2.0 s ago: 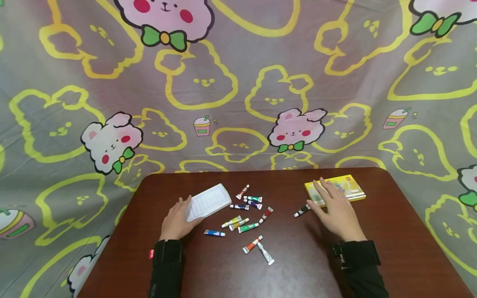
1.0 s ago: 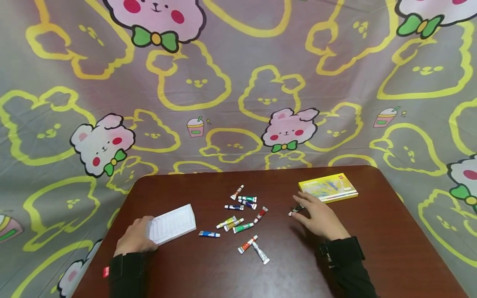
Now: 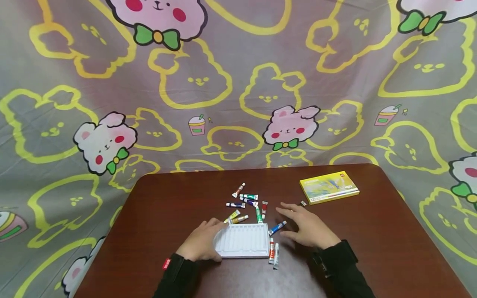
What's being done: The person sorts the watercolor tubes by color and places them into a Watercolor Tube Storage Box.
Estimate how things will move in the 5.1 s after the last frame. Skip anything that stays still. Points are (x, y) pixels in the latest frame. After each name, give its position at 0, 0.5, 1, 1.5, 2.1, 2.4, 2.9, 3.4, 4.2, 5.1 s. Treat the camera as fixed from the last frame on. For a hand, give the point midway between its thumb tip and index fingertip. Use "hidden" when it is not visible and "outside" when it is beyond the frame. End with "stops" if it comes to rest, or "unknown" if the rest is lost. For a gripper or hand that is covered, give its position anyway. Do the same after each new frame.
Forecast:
white plastic slotted tray: (242, 240) (258, 236) (263, 237) stops
white paint tube: (277, 255) (295, 255) (301, 243) (304, 235) (301, 237) (302, 239) (303, 236) (304, 228) (298, 208) (282, 211)
orange-red paint tube: (271, 251) (289, 249) (296, 242) stops
ochre paint tube: (239, 219) (246, 217) stops
blue paint tube: (277, 228) (285, 224) (291, 220) (289, 220) stops
left hand: (216, 238) (234, 234) stops
right hand: (267, 219) (278, 244) (286, 237) (287, 233) (280, 234) (288, 238) (287, 235) (288, 228) (284, 208) (267, 212)

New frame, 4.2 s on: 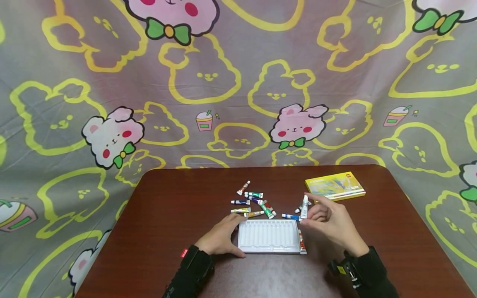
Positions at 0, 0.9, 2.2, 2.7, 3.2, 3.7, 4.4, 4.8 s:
white paint tube: (304, 207) (288, 210) (243, 233) stops
right hand: (290, 206) (273, 210) (231, 234) (232, 237) (233, 232) (233, 230) (245, 233) (271, 229)

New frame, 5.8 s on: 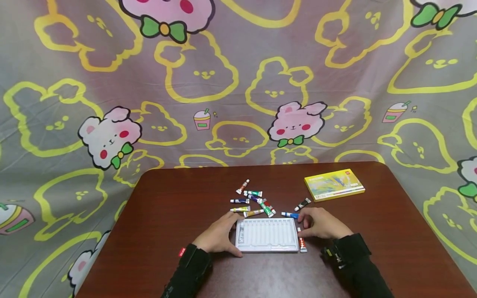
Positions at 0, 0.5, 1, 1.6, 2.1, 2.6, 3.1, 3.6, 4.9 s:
orange-red paint tube: (302, 240) (301, 231) (302, 229) (302, 218) (296, 208) (299, 209) (301, 221) (301, 222) hidden
right hand: (286, 225) (285, 221) (285, 223) (285, 212) (283, 207) (284, 208) (287, 220) (288, 221) (273, 231)

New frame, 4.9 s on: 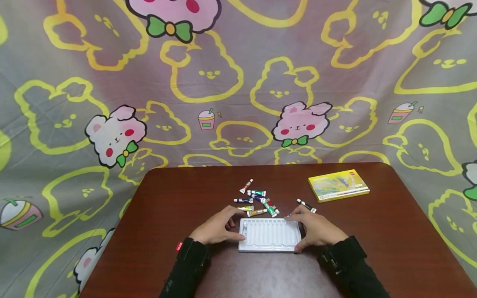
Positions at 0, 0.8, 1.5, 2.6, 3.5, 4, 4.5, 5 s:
lemon yellow paint tube: (245, 209) (244, 207) (233, 191) (245, 205) (248, 229) (248, 231) stops
left hand: (234, 222) (230, 207) (225, 184) (239, 203) (242, 225) (242, 225) (242, 226) (244, 211)

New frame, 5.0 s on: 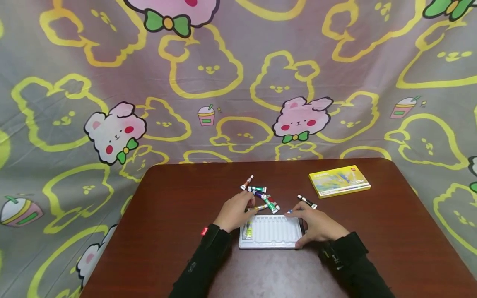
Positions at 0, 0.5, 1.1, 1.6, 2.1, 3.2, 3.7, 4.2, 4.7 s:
ochre paint tube: (259, 208) (258, 207) (258, 200) (256, 201) (253, 203) (253, 226) stops
left hand: (245, 207) (248, 205) (253, 196) (249, 199) (246, 202) (247, 223) (248, 223) (247, 223) (249, 228)

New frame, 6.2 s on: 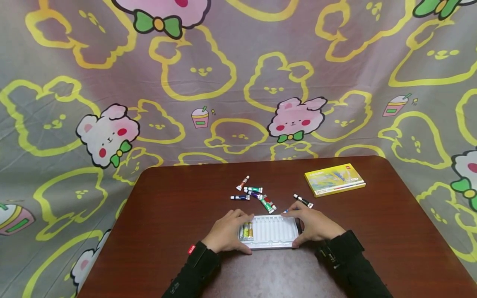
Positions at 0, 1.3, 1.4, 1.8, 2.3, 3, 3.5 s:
orange-red paint tube: hidden (302, 215) (301, 211) (299, 204) (298, 204) (286, 211) (255, 228)
right hand: (274, 226) (286, 211) (286, 207) (286, 201) (285, 202) (273, 210) (243, 224)

